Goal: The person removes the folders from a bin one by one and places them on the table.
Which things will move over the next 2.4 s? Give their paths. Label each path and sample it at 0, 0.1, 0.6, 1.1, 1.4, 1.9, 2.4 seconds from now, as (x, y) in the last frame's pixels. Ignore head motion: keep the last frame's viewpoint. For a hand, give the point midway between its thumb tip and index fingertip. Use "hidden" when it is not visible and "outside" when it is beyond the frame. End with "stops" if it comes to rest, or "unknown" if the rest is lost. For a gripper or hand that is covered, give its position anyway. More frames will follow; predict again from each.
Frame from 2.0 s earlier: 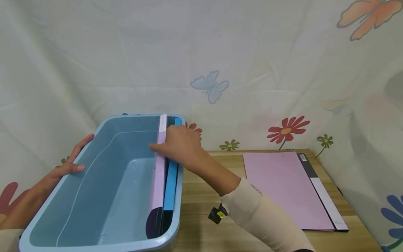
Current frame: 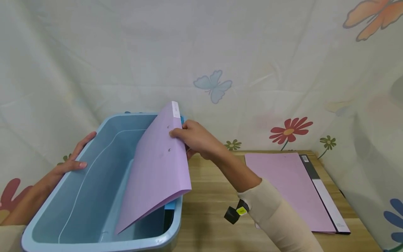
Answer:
lilac folder: (156, 167) (157, 165) (153, 161) (155, 165) (162, 166) (171, 163) (184, 160)
right hand: (170, 135) (173, 134) (179, 133) (185, 137) (193, 138) (206, 136) (218, 135)

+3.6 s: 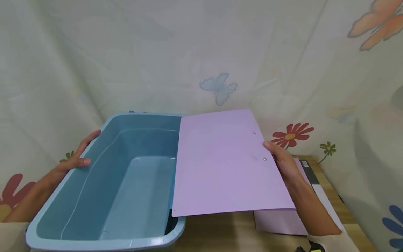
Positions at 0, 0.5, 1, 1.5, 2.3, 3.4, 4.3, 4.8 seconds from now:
lilac folder: hidden (235, 168) (241, 170) (249, 175) (254, 188) (265, 197) stops

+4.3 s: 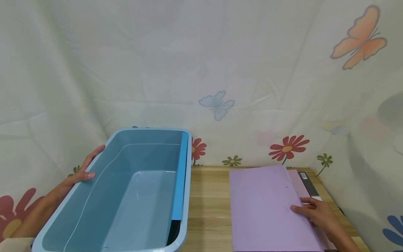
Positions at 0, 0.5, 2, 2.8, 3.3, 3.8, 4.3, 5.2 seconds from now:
right hand: (290, 202) (291, 205) (257, 189) (227, 176) (209, 169) (197, 163) (191, 160) (178, 161)

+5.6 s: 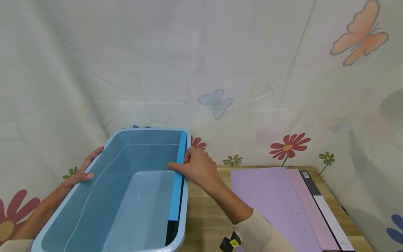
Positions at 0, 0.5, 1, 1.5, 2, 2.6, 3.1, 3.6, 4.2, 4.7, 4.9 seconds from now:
blue folder with black dots: (177, 183) (178, 183) (174, 188) (160, 188) (162, 187) (174, 178) (192, 173) (209, 173) (222, 176) (230, 179) (233, 180)
right hand: (175, 163) (179, 163) (184, 164) (187, 162) (192, 162) (206, 159) (221, 156) (235, 156) (248, 157) (255, 160) (257, 161)

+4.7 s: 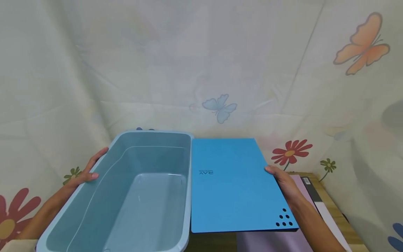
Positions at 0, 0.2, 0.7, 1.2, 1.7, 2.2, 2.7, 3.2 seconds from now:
blue folder with black dots: (233, 183) (236, 184) (241, 187) (249, 196) (252, 208) (251, 211) stops
right hand: (258, 165) (260, 166) (265, 170) (270, 180) (272, 191) (272, 199) stops

